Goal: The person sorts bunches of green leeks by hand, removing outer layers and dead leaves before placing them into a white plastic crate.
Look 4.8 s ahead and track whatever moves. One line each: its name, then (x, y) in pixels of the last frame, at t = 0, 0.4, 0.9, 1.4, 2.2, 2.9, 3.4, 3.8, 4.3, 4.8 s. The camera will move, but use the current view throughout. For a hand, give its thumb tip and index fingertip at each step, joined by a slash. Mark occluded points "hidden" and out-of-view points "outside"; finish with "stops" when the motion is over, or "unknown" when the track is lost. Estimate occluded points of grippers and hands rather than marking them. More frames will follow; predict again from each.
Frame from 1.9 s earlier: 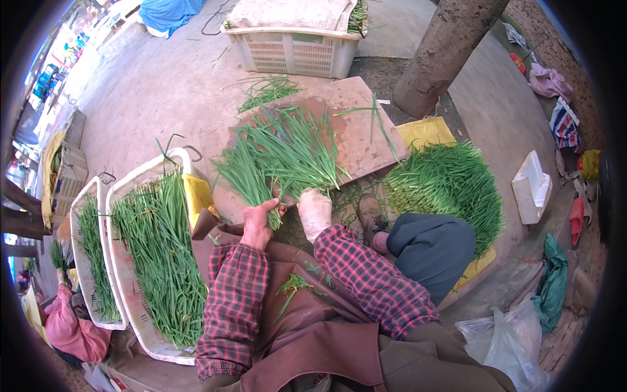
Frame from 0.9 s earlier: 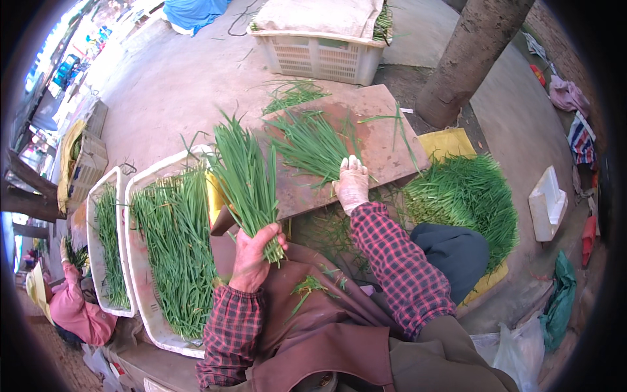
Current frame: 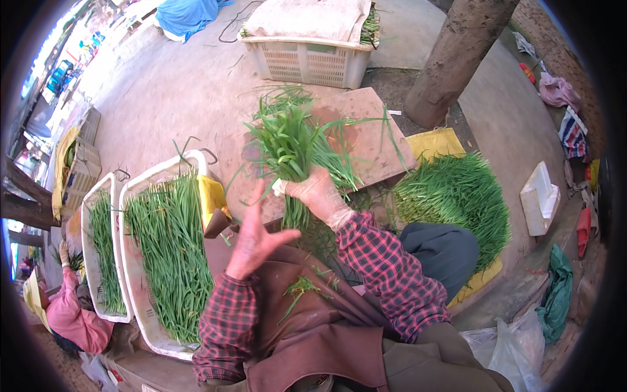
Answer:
bunch of green leeks: (292, 162) (263, 159) (241, 184) (258, 213) (237, 216) (261, 218) (240, 215) (250, 223) (239, 225) (230, 222)
left hand: (298, 231)/(263, 182) (285, 173)/(274, 157) (214, 157)/(229, 158) (232, 184)/(241, 187) (207, 195)/(219, 193) (223, 198)/(226, 189) (204, 197)/(209, 188) (217, 203)/(218, 195) (203, 198)/(202, 190) (193, 199)/(198, 195)
right hand: (281, 186)/(280, 169) (267, 182)/(264, 168) (316, 195)/(320, 176) (314, 212)/(308, 207) (302, 228)/(299, 213) (319, 235)/(315, 229) (335, 227)/(332, 215) (306, 216)/(301, 211) (329, 213)/(328, 201) (330, 227)/(328, 214)

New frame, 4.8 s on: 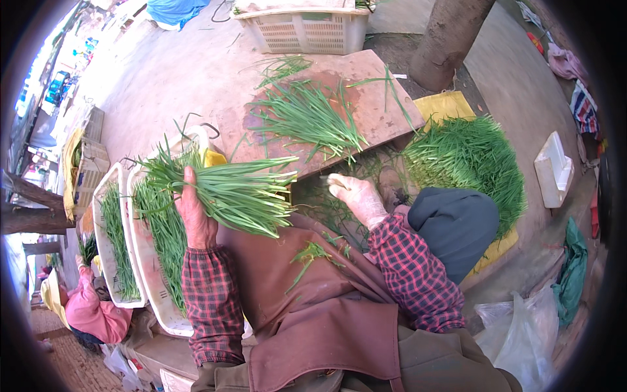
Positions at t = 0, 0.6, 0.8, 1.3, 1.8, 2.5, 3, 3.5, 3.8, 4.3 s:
bunch of green leeks: (227, 189) (230, 190) (237, 187) (244, 191) (233, 186) (245, 189) (236, 181) (243, 184) (228, 183) (239, 182)
left hand: (188, 170)/(194, 166) (196, 170)/(204, 162) (202, 169)/(208, 160) (213, 170)/(216, 162) (203, 167)/(214, 163) (216, 169)/(226, 166) (204, 170)/(211, 165) (214, 175)/(218, 170) (196, 179)/(204, 172) (204, 171)/(212, 166)
right hand: (334, 189)/(332, 176) (341, 182)/(337, 173) (304, 188)/(298, 175) (295, 187)/(288, 183) (347, 192)/(346, 183) (310, 187)/(302, 187) (295, 202)/(303, 195) (297, 193)/(299, 192) (347, 197)/(349, 196) (300, 193)/(297, 191)

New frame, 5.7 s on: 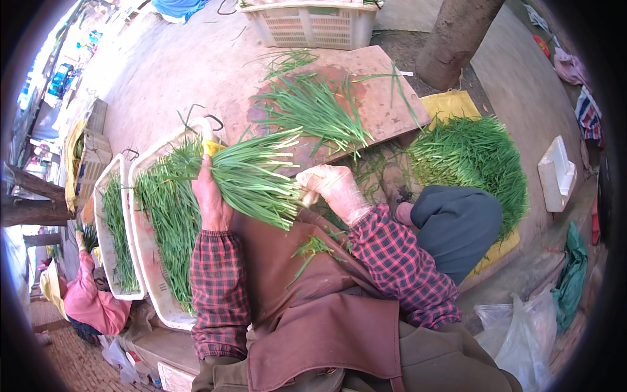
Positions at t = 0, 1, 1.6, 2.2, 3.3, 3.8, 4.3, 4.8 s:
bunch of green leeks: (241, 174) (242, 167) (232, 169) (247, 166) (248, 167) (262, 172) (254, 170) (227, 186)
left hand: (204, 155)/(218, 151) (202, 159)/(211, 151) (195, 166)/(207, 158) (210, 159)/(212, 151) (213, 155)/(214, 146) (235, 154)/(230, 148) (214, 157)/(220, 150) (193, 147)/(202, 145)
right hand: (303, 180)/(298, 177) (281, 188)/(294, 193) (316, 191)/(316, 175) (333, 180)/(334, 166) (294, 188)/(294, 177) (281, 174)/(280, 165) (369, 144)/(356, 143) (325, 195)/(320, 191)

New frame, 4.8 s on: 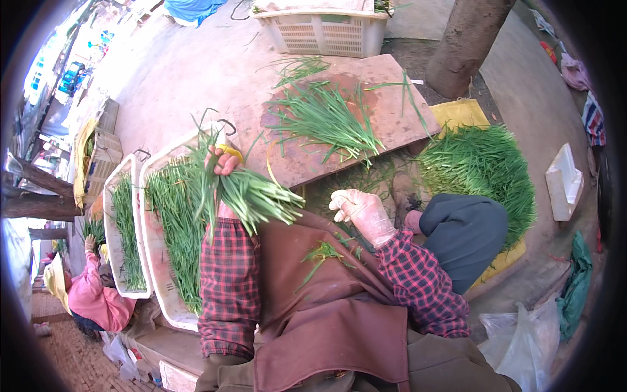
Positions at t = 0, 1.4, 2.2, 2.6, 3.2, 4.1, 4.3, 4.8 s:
bunch of green leeks: (241, 188) (231, 188) (236, 210) (247, 217) (241, 216) (248, 205) (242, 201) (231, 192)
left hand: (209, 148)/(218, 147) (177, 158)/(186, 164) (173, 177)/(183, 188) (183, 179)/(197, 191) (177, 179)/(190, 190) (204, 166)/(221, 177) (198, 167)/(213, 174) (178, 157)/(188, 162)
right hand: (337, 201)/(332, 197) (334, 209)/(325, 211) (341, 217)/(336, 214) (300, 206)/(295, 207) (318, 214)/(312, 204) (289, 216)/(282, 222) (295, 223)/(284, 231) (359, 235)/(356, 239)

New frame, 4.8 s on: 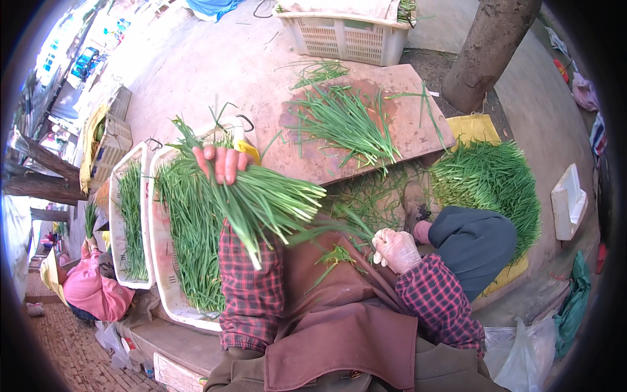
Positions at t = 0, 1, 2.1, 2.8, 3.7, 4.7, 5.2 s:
bunch of green leeks: (248, 191) (313, 213) (283, 182) (260, 166) (256, 167) (360, 154) (328, 137)
left hand: (195, 151)/(207, 157) (291, 165)/(296, 184) (250, 133)/(260, 158) (217, 130)/(229, 145) (213, 128)/(223, 143) (339, 198)/(322, 166) (325, 163)/(319, 151)
right hand: (371, 241)/(368, 245) (378, 184)/(367, 191) (394, 217)/(391, 215) (384, 223)/(377, 229) (384, 215)/(387, 193) (349, 165)/(341, 157) (313, 162)/(317, 150)

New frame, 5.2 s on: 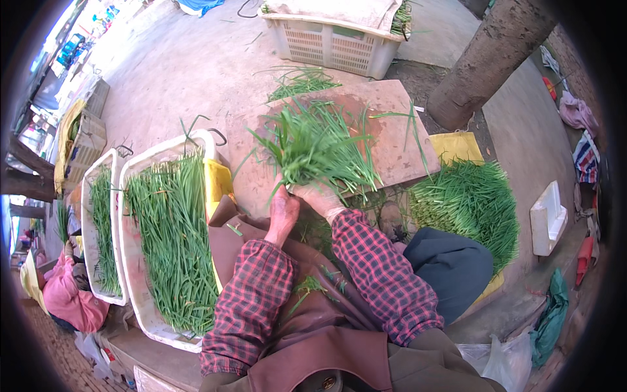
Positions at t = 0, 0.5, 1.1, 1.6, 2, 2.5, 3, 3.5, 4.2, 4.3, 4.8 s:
bunch of green leeks: (306, 160) (321, 175) (312, 242) (283, 260) (288, 288) (291, 300) (283, 273) (289, 284) (290, 282) (294, 286) (298, 290)
left hand: (301, 189)/(295, 175) (325, 224)/(320, 201) (312, 295)/(317, 274) (292, 309)/(292, 294) (277, 338)/(275, 326) (275, 345)/(269, 336) (232, 305)/(250, 282) (243, 309)/(263, 289) (249, 300)/(268, 278) (254, 301)/(280, 283) (257, 303)/(268, 285)
right hand: (288, 187)/(293, 172) (318, 195)/(314, 191) (310, 268)/(301, 264) (329, 257)/(321, 250) (364, 240)/(357, 234) (337, 257)/(333, 249) (384, 227)/(374, 225) (304, 283)/(295, 267) (294, 266)/(303, 265) (292, 259)/(297, 257) (276, 260)/(265, 267)

